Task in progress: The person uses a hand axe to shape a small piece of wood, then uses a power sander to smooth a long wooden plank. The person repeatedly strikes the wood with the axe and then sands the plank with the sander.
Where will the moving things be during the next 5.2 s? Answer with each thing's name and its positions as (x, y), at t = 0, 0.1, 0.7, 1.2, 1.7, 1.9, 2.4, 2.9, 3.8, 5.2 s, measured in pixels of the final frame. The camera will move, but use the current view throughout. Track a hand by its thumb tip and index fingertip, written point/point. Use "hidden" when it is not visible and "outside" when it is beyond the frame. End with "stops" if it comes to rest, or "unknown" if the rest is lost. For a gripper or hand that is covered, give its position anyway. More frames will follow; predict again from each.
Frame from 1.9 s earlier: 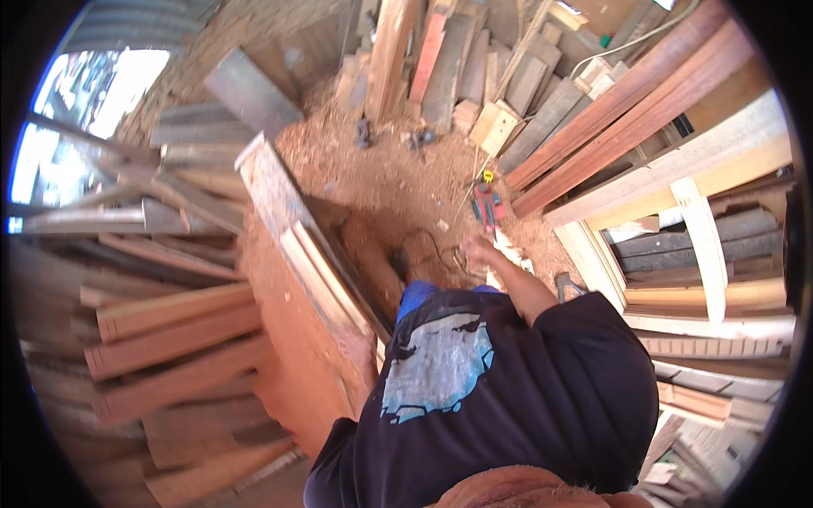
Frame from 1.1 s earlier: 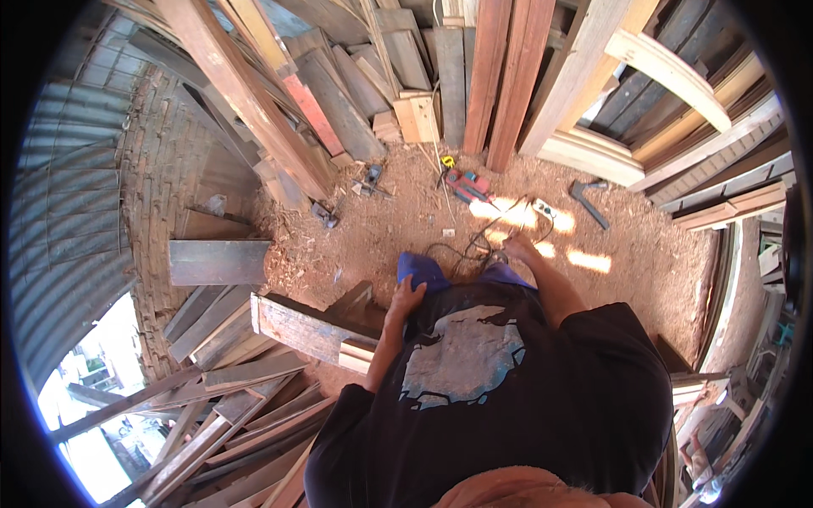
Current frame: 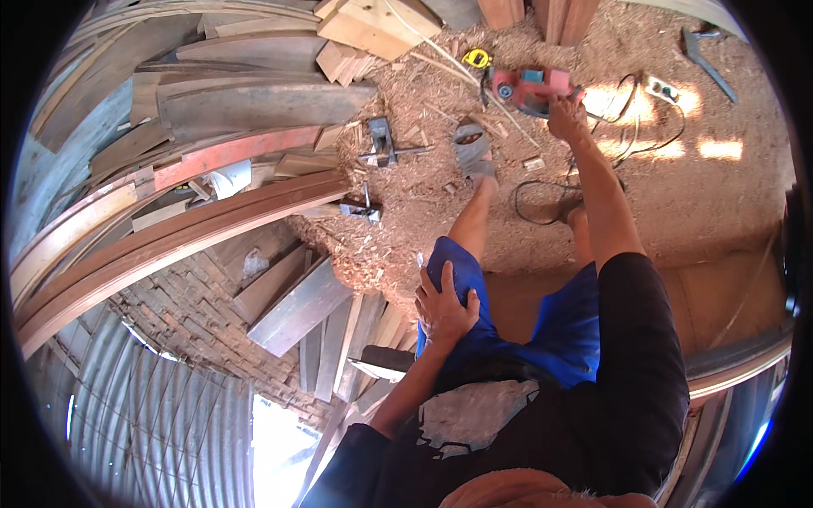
red electric planer (power sander): (533, 90) (534, 91) (594, 304) (567, 437) (489, 468) (463, 455) (441, 430) (449, 415) (475, 423) (519, 434)
black power cord: (617, 160) (617, 160) (520, 338) (453, 330) (422, 333) (407, 305) (369, 316) (374, 328) (373, 321) (414, 321)
left hand: (472, 294)/(446, 263) (470, 292)/(445, 260) (445, 291)/(448, 258) (455, 356)/(483, 352) (429, 346)/(436, 336) (412, 307)/(427, 291) (361, 308)/(364, 289) (367, 317)/(364, 310) (375, 304)/(369, 300) (389, 317)/(384, 307)
right hand: (555, 114)/(552, 98) (552, 115)/(553, 102) (582, 313)/(577, 313) (548, 458)/(589, 426) (483, 476)/(499, 459) (456, 459)/(462, 450) (444, 441)/(434, 428) (435, 430)/(437, 414) (463, 438)/(466, 420) (512, 447)/(512, 427)

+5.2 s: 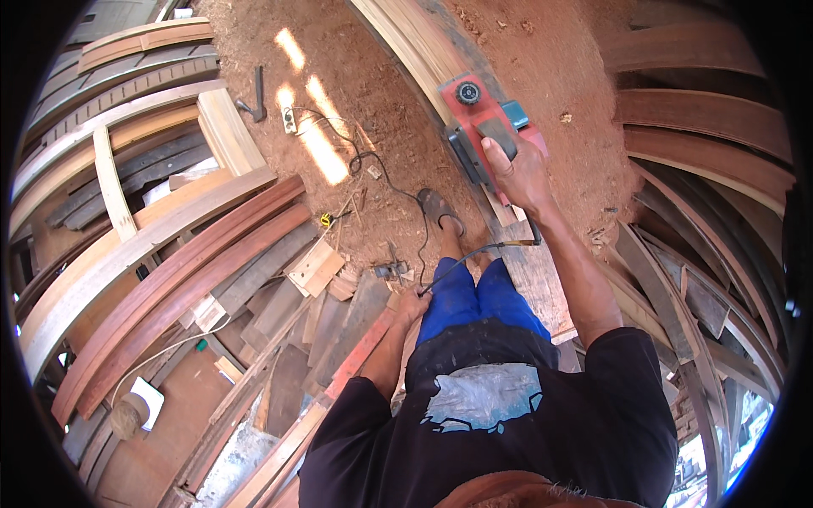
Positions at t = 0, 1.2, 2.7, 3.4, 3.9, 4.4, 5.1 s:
red electric planer (power sander): (488, 128) (423, 40) outside outside outside outside outside
black power cord: (447, 271) (441, 241) (395, 196) (384, 173) (369, 145) (359, 121) (341, 94)
left hand: (431, 293)/(425, 296) (425, 273)/(420, 280) (373, 225)/(370, 231) (360, 202)/(357, 211) (344, 172)/(340, 182) (335, 144)/(331, 153) (317, 117)/(314, 124)
right hand: (486, 141)/(495, 141) (413, 32)/(442, 59) outside outside outside outside outside

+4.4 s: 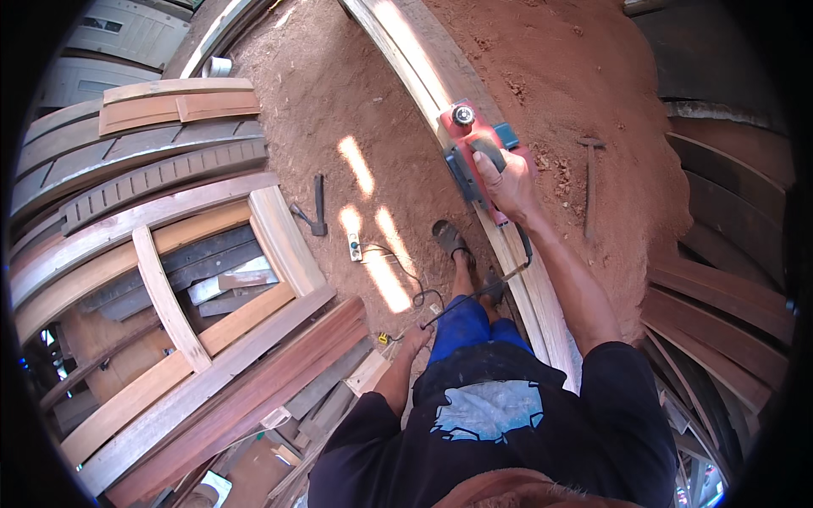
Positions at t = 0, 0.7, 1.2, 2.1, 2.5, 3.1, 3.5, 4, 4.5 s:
red electric planer (power sander): (479, 152) (444, 93) (429, 67) (408, 36) (394, 17) outside outside outside outside
black power cord: (452, 306) (437, 276) (439, 259) (421, 231) (415, 216) (403, 201) (394, 179) (384, 160) (382, 147)
left hand: (433, 327)/(427, 332) (417, 300)/(412, 303) (416, 288)/(409, 293) (398, 258)/(393, 263) (392, 244)/(386, 250) (380, 226)/(377, 233) (369, 206)/(366, 212) (358, 189)/(354, 198) (353, 170)/(349, 179)
right hand: (476, 153)/(481, 161) (439, 89)/(448, 102) (425, 62)/(433, 71) (403, 25)/(421, 45) (387, 4)/(407, 25) outside/(389, 5) outside outside outside

